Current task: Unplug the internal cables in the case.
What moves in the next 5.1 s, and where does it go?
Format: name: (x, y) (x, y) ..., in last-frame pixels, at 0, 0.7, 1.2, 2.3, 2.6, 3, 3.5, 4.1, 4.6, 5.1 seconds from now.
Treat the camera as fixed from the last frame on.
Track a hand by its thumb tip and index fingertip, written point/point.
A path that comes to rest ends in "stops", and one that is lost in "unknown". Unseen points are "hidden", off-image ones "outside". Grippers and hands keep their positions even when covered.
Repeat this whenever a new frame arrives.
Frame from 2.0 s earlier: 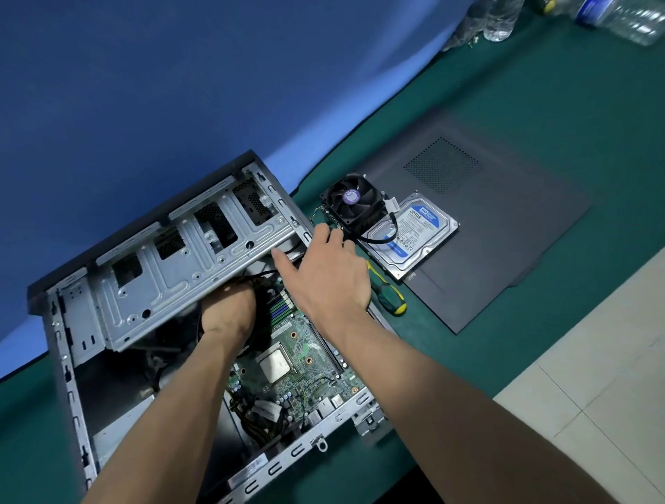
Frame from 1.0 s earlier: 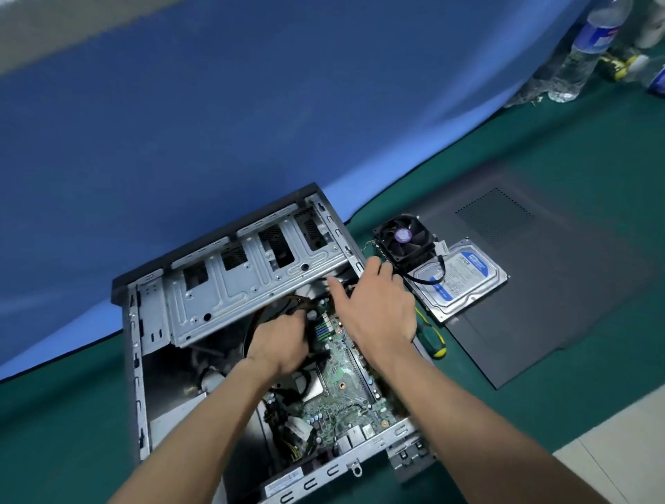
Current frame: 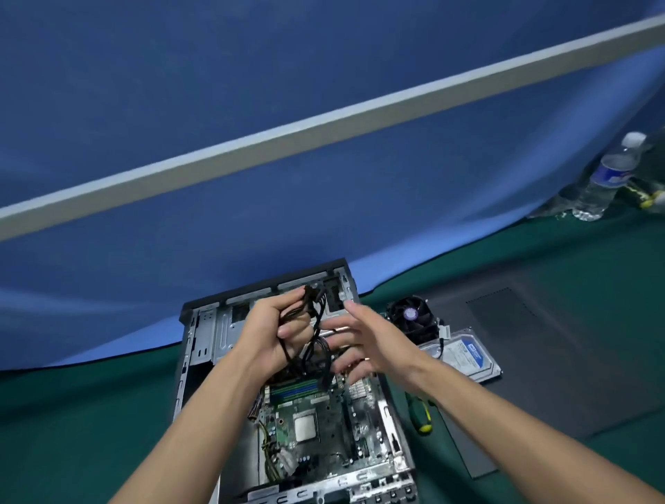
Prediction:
bundle of black SATA cables: (312, 338) (341, 337) (398, 327) (404, 338) (397, 333) (415, 366) (462, 353) (447, 356) (477, 338) (467, 348)
left hand: (306, 291)/(295, 305) (310, 306)/(319, 297) (339, 360)/(333, 323) (349, 362)/(355, 369) (328, 317)/(336, 319) (370, 305)/(385, 320) (390, 331)/(385, 345) (387, 340)/(384, 347) (365, 334)/(370, 355) (329, 353)/(333, 357)
right hand: (337, 308)/(317, 326) (338, 313)/(348, 348) (391, 303)/(384, 322) (399, 334)/(405, 342) (382, 319)/(380, 323) (388, 362)/(393, 356) (446, 333)/(455, 340) (433, 321)/(451, 345) (404, 316)/(412, 333) (374, 317)/(377, 337)

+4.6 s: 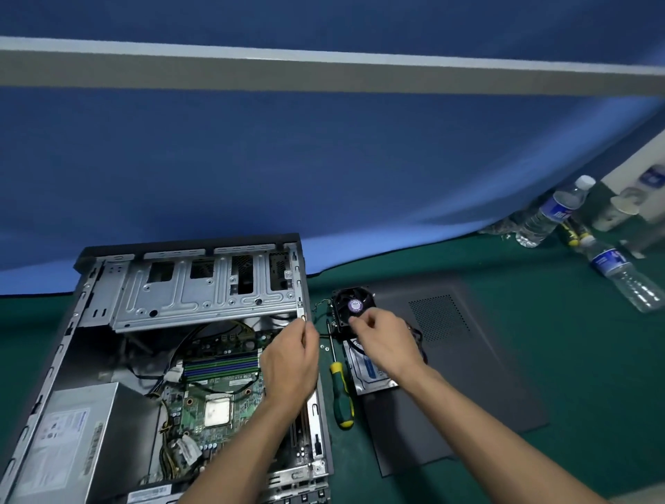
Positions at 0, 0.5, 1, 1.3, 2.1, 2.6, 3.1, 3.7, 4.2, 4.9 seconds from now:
bundle of black SATA cables: (414, 341) (402, 348) stops
black power cable with white tag: (199, 385) (199, 385) (199, 385) (191, 391) (191, 390) (190, 390) (187, 391) (234, 362) (159, 322) (4, 307)
left hand: (306, 323)/(308, 347) (260, 335)/(263, 340) (293, 339)/(293, 344) (291, 338)/(300, 328) (282, 339)/(297, 334) (291, 345)/(292, 349) (283, 352)/(289, 353) (245, 332)/(255, 341) (186, 285)/(208, 301) outside
right hand: (352, 310)/(356, 330) (319, 306)/(317, 326) (325, 306)/(319, 334) (324, 306)/(318, 334) (324, 306)/(318, 334) (323, 307)/(319, 334) (325, 307)/(319, 334) (321, 306)/(321, 320) (261, 339)/(264, 315) (31, 380)/(33, 360)

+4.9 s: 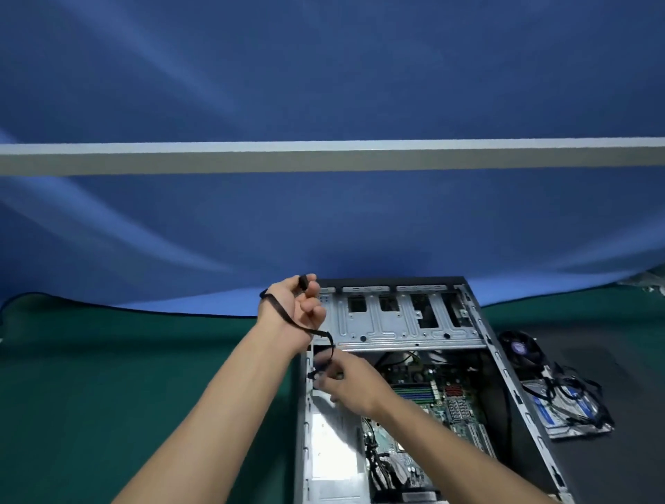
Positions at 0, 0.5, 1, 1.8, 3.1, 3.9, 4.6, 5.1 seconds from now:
black power cable with white tag: (296, 322) (255, 312) (313, 308) (297, 321) stops
multicolored motherboard power cable: (368, 370) (368, 370) (368, 370) (368, 370) (376, 363) (376, 362) (371, 367) (400, 392)
left hand: (305, 279)/(314, 278) (243, 281)/(245, 276) (286, 356)/(291, 359) (332, 388)/(327, 389) (366, 382)/(365, 390) (365, 380)/(365, 389) (361, 385)/(364, 393) (360, 384)/(363, 392)
right hand: (313, 382)/(310, 366) (307, 388)/(314, 390) (304, 302)/(309, 308) (336, 336)/(324, 338) (406, 360)/(426, 382) (412, 368)/(430, 388) (375, 366)/(369, 366) (402, 372)/(395, 389)

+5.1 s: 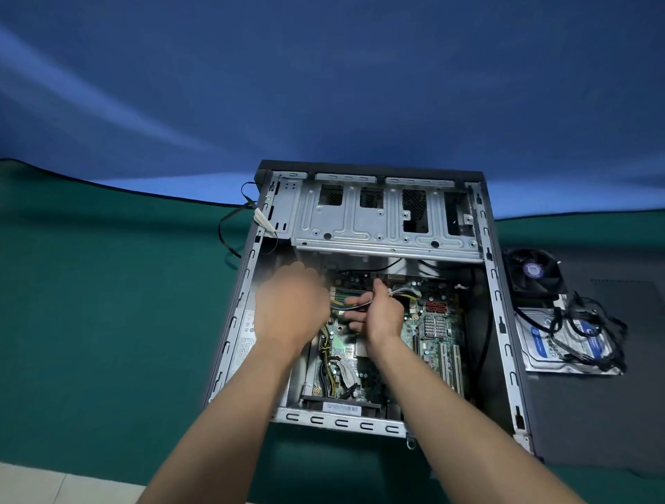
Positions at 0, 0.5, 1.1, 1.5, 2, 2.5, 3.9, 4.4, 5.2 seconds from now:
multicolored motherboard power cable: (369, 301) (374, 281) (293, 261) (258, 267) (279, 268) (261, 251) (267, 256) stops
left hand: (312, 287)/(308, 296) (320, 279)/(314, 293) (291, 237)/(288, 259) (238, 220)/(249, 231) (236, 246)/(245, 251) (234, 237)/(240, 266) (327, 337)/(314, 353) (316, 345)/(313, 357) (341, 370)/(336, 369)
right hand: (375, 281)/(359, 298) (353, 282)/(355, 296) (286, 277)/(286, 265) (281, 300)/(284, 297) (287, 295)/(285, 299) (288, 297)/(284, 300) (402, 378)/(408, 374) (388, 390)/(397, 390) (378, 377)/(343, 372)

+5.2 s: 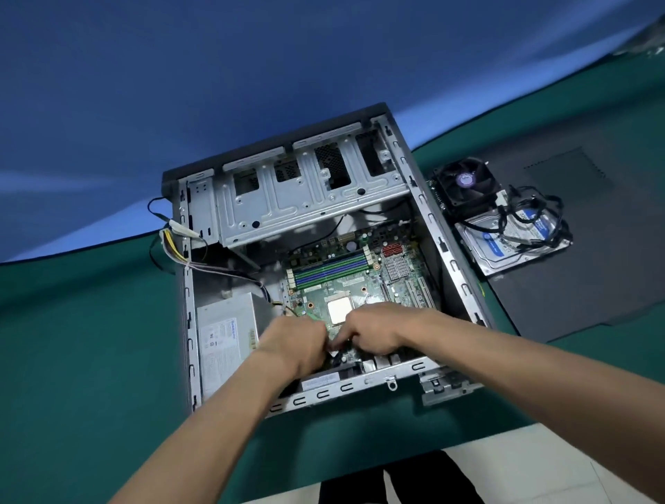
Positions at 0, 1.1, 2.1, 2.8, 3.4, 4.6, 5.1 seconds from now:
yellow and black CPU power cable: (290, 310) (292, 316) (289, 326) (317, 303) (307, 306) stops
left hand: (320, 344)/(318, 344) (322, 356)/(317, 356) (327, 363)/(319, 365) (321, 291)/(310, 280) (326, 364)/(326, 368) (344, 348)/(326, 355) (404, 318)/(407, 319)
right hand: (355, 336)/(323, 344) (351, 345)/(332, 355) (351, 358)/(334, 364) (322, 294)/(335, 318) (334, 317)/(346, 330) (348, 294)/(351, 308) (424, 223)/(441, 228)

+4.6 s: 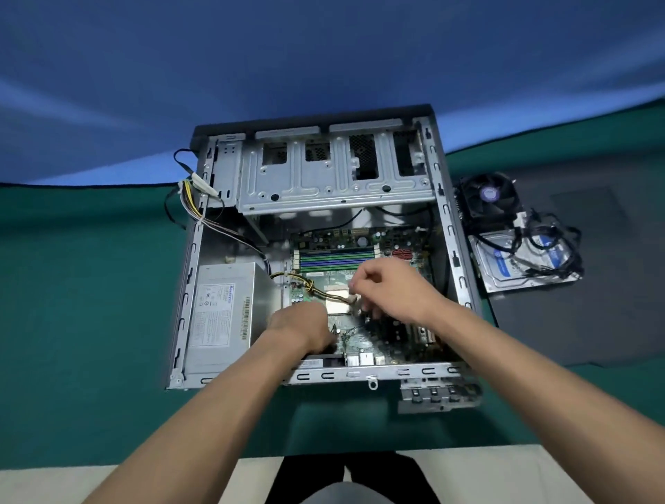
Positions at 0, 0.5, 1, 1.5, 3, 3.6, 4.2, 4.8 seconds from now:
left hand: (335, 333)/(316, 336) (400, 316)/(402, 318) (435, 339)/(427, 331) (434, 334)/(420, 337) (418, 252)/(416, 250) (412, 251)/(418, 259) (417, 250)/(419, 250) (426, 253)/(414, 242)
right hand: (351, 280)/(351, 295) (441, 226)/(457, 233) (457, 211)/(455, 253) (455, 208)/(452, 251) (470, 201)/(455, 241) (468, 201)/(451, 240) (469, 202)/(451, 242) (468, 202)/(455, 237)

